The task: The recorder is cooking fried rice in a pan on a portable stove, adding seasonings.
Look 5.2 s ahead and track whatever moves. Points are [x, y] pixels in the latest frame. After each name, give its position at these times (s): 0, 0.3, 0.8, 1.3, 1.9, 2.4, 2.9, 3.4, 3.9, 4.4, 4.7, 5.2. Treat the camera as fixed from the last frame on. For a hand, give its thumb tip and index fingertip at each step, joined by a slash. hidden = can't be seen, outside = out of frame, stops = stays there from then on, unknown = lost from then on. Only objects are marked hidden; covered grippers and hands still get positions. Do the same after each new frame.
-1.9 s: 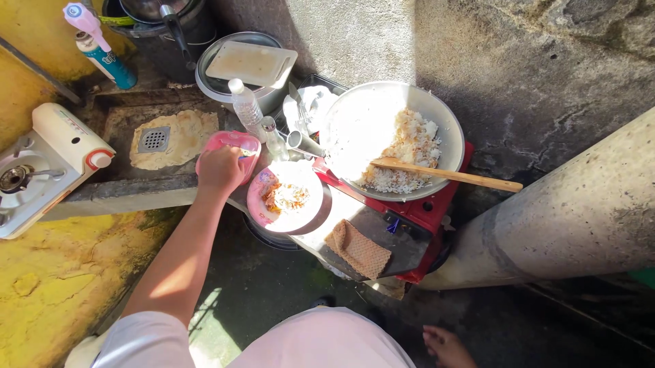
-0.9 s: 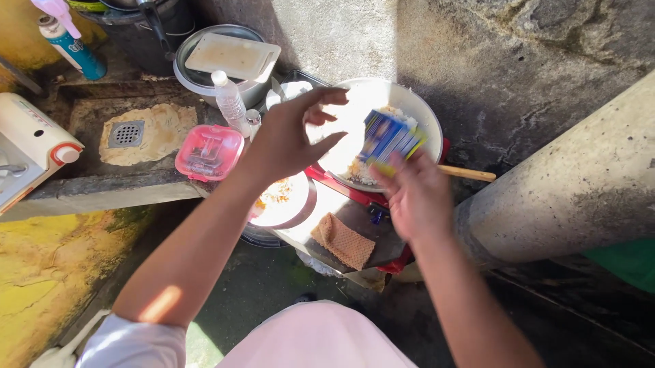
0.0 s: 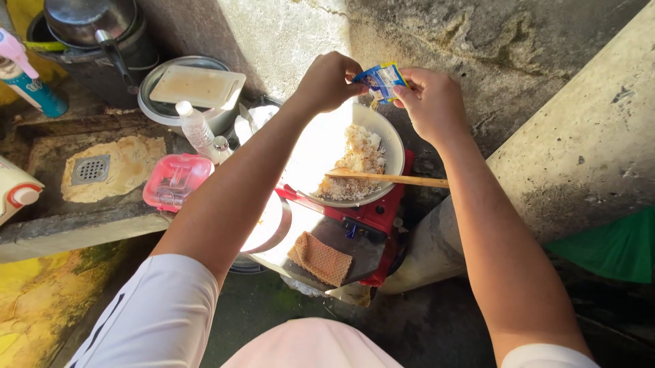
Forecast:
blue and yellow seasoning sachet: [381, 82] [376, 62] [335, 54] [395, 68] [358, 50] [339, 65] [380, 77] [332, 81] [331, 122] [243, 183] [226, 192] [217, 190]
left hand: [368, 90]/[364, 80] [360, 71]/[356, 62] [323, 57]/[311, 42] [375, 75]/[370, 62] [344, 60]/[336, 48] [325, 76]/[319, 66] [363, 88]/[354, 75] [321, 85]/[314, 78] [325, 117]/[319, 116] [233, 186]/[225, 173] [218, 198]/[215, 189] [217, 198]/[213, 192]
right hand: [398, 88]/[401, 74] [392, 68]/[394, 55] [347, 62]/[345, 52] [405, 73]/[405, 63] [364, 59]/[368, 50] [346, 78]/[347, 69] [385, 87]/[386, 75] [337, 89]/[342, 87] [330, 138]/[325, 131] [266, 191]/[266, 183] [270, 210]/[268, 213] [244, 196]/[240, 190]

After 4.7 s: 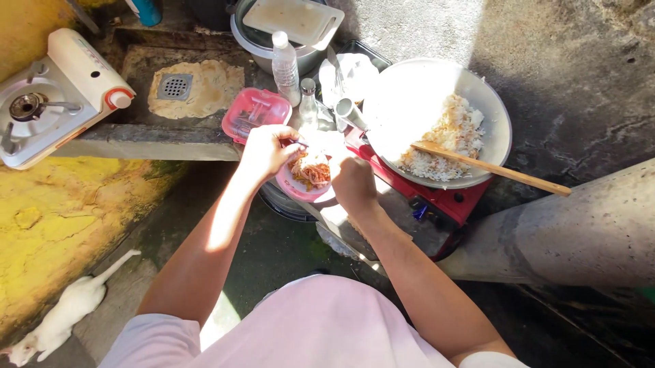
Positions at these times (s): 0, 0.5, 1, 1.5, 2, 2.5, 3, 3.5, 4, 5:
blue and yellow seasoning sachet: [312, 146] [305, 143] [310, 150] [306, 143] [301, 143] [304, 150] [313, 151] [248, 111] [255, 113] [255, 113]
tan knitted cloth: [394, 236] [394, 236] [394, 236] [394, 236] [394, 236] [394, 236] [394, 236] [394, 236] [379, 233] [380, 194]
left hand: [301, 150]/[300, 140] [297, 150]/[295, 142] [303, 150]/[297, 143] [307, 148]/[300, 139] [301, 145]/[300, 137] [307, 150]/[306, 142] [303, 153]/[300, 145] [242, 108]/[235, 98] [339, 174]/[335, 159] [323, 174]/[350, 179]
right hand: [345, 173]/[344, 175] [327, 153]/[324, 146] [343, 171]/[341, 172] [325, 153]/[322, 142] [323, 153]/[320, 142] [330, 165]/[329, 162] [330, 182]/[332, 169] [374, 235]/[376, 224] [381, 249]/[404, 228] [384, 199]/[378, 189]

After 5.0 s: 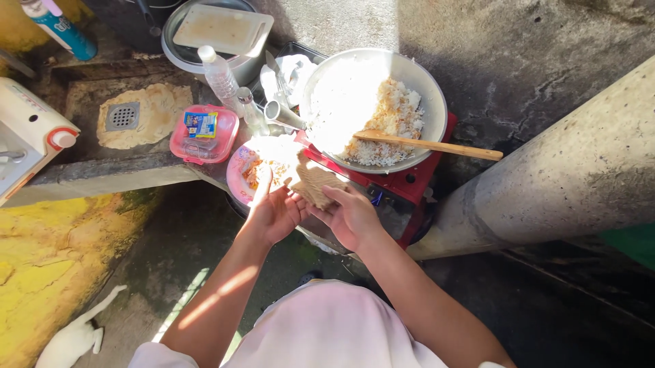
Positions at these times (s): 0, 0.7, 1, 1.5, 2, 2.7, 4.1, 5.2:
tan knitted cloth: [317, 184] [261, 125] [265, 113] [258, 116] [241, 109] [238, 100] [265, 119] [298, 109]
wooden spatula: [428, 145] [425, 144] [417, 145] [403, 170] [406, 132] [353, 140] [427, 114] [419, 123]
left hand: [270, 174]/[299, 175] [280, 148]/[281, 121] [299, 130]/[278, 95] [294, 124]/[279, 98] [293, 131]/[273, 97] [291, 125]/[277, 97] [304, 148]/[310, 144] [303, 128]/[289, 113]
right hand: [328, 188]/[324, 180] [455, 175]/[460, 148] [446, 158]/[432, 143] [414, 177]/[411, 169] [420, 141]/[419, 134] [362, 150]/[365, 148] [436, 117]/[425, 110] [432, 127]/[420, 118]

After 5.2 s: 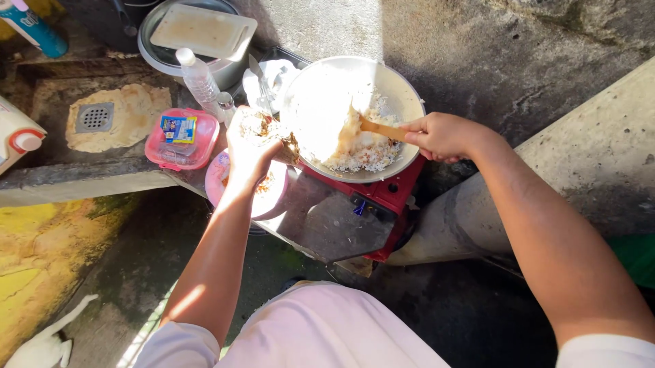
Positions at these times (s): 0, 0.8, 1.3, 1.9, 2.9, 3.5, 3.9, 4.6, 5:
tan knitted cloth: [263, 130] [261, 133] [260, 133] [256, 133] [253, 132] [252, 130] [254, 133] [257, 131] [251, 123]
wooden spatula: [399, 133] [392, 137] [403, 167] [429, 124] [368, 172] [416, 182] [363, 144] [371, 151] [426, 152]
metal pan of rice: [353, 120] [350, 125] [348, 123] stops
left hand: [280, 137]/[266, 122] [280, 141]/[265, 124] [279, 142]/[264, 120] [274, 145]/[260, 123] [274, 140]/[261, 125] [273, 141]/[259, 121] [276, 142]/[261, 125] [279, 139]/[264, 124] [274, 135]/[255, 112]
right hand: [411, 139]/[400, 128] [402, 145]/[395, 137] [431, 177]/[428, 175] [444, 129]/[436, 121] [381, 182]/[388, 189] [443, 182]/[437, 179] [375, 151]/[380, 151] [389, 168]/[392, 167] [438, 155]/[432, 151]

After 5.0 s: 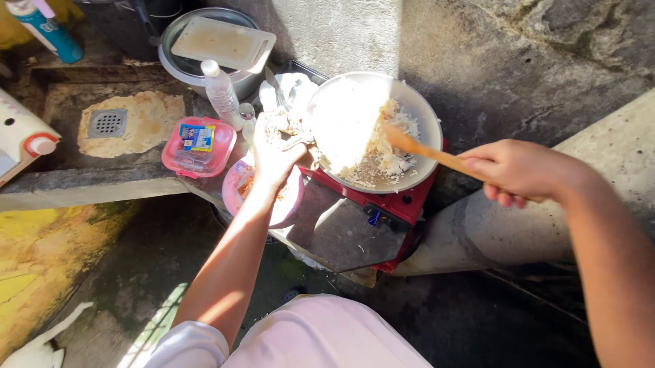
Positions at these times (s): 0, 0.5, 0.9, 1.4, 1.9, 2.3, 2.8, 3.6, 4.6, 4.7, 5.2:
wooden spatula: [452, 162] [433, 111] [394, 100] [473, 91] [409, 124] [410, 162] [417, 157] [445, 166] [446, 167] [454, 185] [382, 163]
left hand: [306, 142]/[288, 119] [303, 131]/[292, 118] [304, 129]/[290, 113] [305, 127]/[281, 102] [304, 129]/[286, 107] [302, 131]/[289, 109] [303, 131]/[288, 114] [302, 137]/[290, 119] stops
right hand: [465, 163]/[456, 160] [461, 118]/[448, 108] [411, 101]/[402, 94] [489, 84]/[479, 80] [414, 126]/[407, 117] [430, 169]/[440, 175] [443, 162]/[432, 161] [477, 168]/[470, 167] [479, 199]/[460, 169] [492, 203]/[473, 180] [393, 179]/[397, 182]

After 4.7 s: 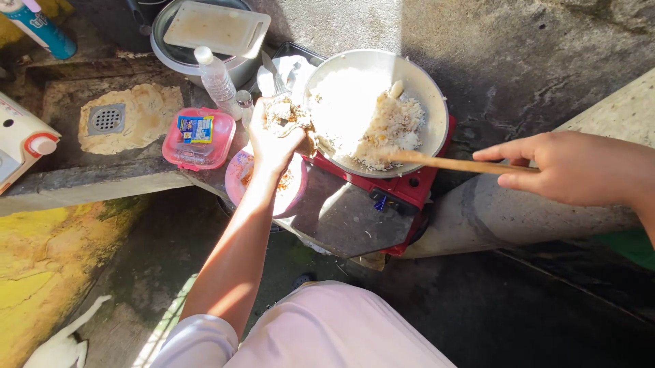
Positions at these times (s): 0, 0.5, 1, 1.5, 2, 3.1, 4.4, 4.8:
tan knitted cloth: [283, 118] [284, 119] [281, 118] [283, 117] [282, 120] [282, 116] [305, 144] [326, 160]
wooden spatula: [461, 166] [384, 146] [465, 137] [453, 149] [425, 83] [421, 150] [501, 89] [464, 95]
metal pan of rice: [376, 113] [373, 114] [372, 112] [373, 111] [374, 114] [373, 109] [384, 111] [389, 113]
left hand: [300, 125]/[286, 107] [301, 125]/[285, 109] [302, 124]/[285, 108] [303, 121]/[284, 108] [303, 126]/[290, 112] [303, 122]/[288, 109] [319, 146]/[297, 126] [339, 160]/[318, 147]
right hand: [503, 184]/[481, 159] [396, 162]/[400, 166] [480, 138]/[470, 138] [465, 151]/[458, 147] [447, 83]/[440, 81] [442, 156]/[427, 146] [542, 31]/[515, 76] [474, 52]/[469, 82]

